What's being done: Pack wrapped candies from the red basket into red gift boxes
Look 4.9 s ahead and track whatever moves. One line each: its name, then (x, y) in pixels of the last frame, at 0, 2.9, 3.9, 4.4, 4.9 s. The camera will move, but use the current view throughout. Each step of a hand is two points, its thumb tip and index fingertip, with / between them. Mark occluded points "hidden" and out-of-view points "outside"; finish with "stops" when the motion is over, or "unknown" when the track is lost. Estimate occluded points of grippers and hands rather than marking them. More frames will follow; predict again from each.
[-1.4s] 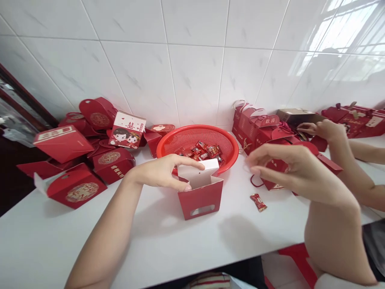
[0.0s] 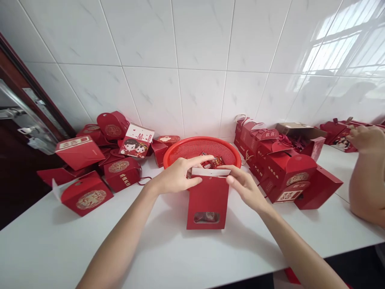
red gift box with window: (208, 201) (328, 167) stops
red and cream cartoon couple gift box: (137, 141) (138, 144) (201, 209) (196, 217) (196, 217)
left hand: (201, 180)/(214, 162) (141, 130)/(140, 127) (208, 172)/(204, 177) (194, 183)/(198, 180) (196, 170)/(196, 167)
right hand: (225, 176)/(216, 169) (211, 145)/(207, 148) (220, 141)/(217, 142) (209, 169)/(205, 163) (217, 176)/(208, 177)

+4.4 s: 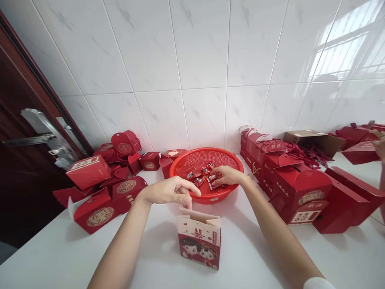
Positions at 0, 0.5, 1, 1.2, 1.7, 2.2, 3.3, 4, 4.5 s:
handful of red and orange wrapped candies: hidden hidden hidden hidden (205, 185) (206, 172) (223, 168) (215, 170) (212, 168)
left hand: (194, 204)/(201, 198) (200, 186)/(200, 183) (195, 197)/(197, 191) (197, 198)/(197, 195) (194, 196)/(200, 193) (197, 187)/(204, 189) (202, 168)/(201, 161) (213, 181)/(218, 179) (206, 171)/(213, 170)
right hand: (213, 184)/(210, 178) (222, 192)/(213, 193) (219, 197)/(218, 193) (218, 197)/(212, 197) (208, 190)/(207, 190) (207, 174)/(207, 170) (224, 145)/(219, 156) (220, 148)/(214, 159) (211, 162)/(212, 159)

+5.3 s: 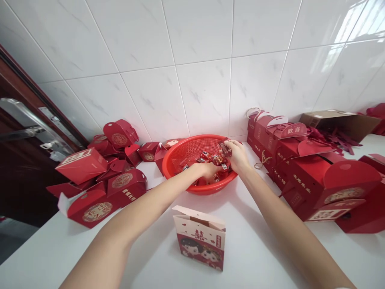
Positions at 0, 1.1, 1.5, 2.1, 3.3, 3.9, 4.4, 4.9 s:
left hand: (213, 184)/(223, 176) (214, 150)/(214, 146) (220, 148)/(217, 145) (209, 154)/(207, 156) (215, 144)/(211, 144) (203, 154)/(201, 155) unknown

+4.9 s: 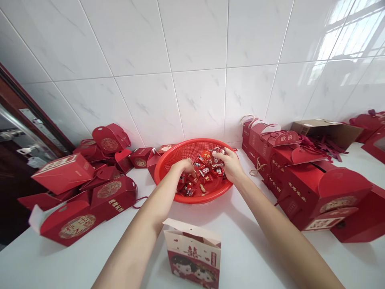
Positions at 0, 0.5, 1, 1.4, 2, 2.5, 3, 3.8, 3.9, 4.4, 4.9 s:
red and cream cartoon couple gift box: (193, 256) (193, 256) (193, 256) (193, 256) (193, 256) (196, 259) (201, 231) (206, 219) stops
handful of red and orange wrapped candies: (215, 158) (215, 159) (216, 159) (216, 153) (199, 175) (220, 182) (202, 184) (205, 189) (204, 188) (207, 186) (209, 178)
left hand: (195, 178)/(192, 172) (210, 182)/(209, 178) (205, 176)/(208, 174) (200, 170)/(198, 165) (203, 193)/(191, 174) (182, 235)/(172, 228) (192, 212)/(194, 205) (197, 220)/(204, 194) stops
right hand: (212, 153)/(215, 151) (213, 151)/(217, 151) (213, 150)/(217, 150) (214, 144)/(217, 145) (192, 176)/(194, 165) (209, 190)/(211, 166) (200, 189)/(195, 180) (201, 192)/(193, 186) (201, 193)/(192, 188) (202, 194)/(195, 191) (196, 183)/(201, 180)

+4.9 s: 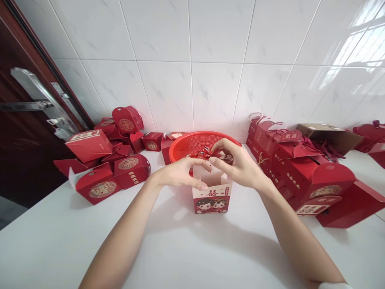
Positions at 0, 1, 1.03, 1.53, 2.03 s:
red and cream cartoon couple gift box: (212, 194) (210, 186) (210, 185) (221, 198) hidden
left hand: (209, 189)/(213, 172) (206, 171)/(213, 164) (205, 168)/(213, 158) (212, 175)/(217, 177) (201, 156)/(200, 154)
right hand: (212, 160)/(215, 158) (228, 154)/(226, 147) (228, 155)/(225, 146) (253, 177)/(248, 180) unknown

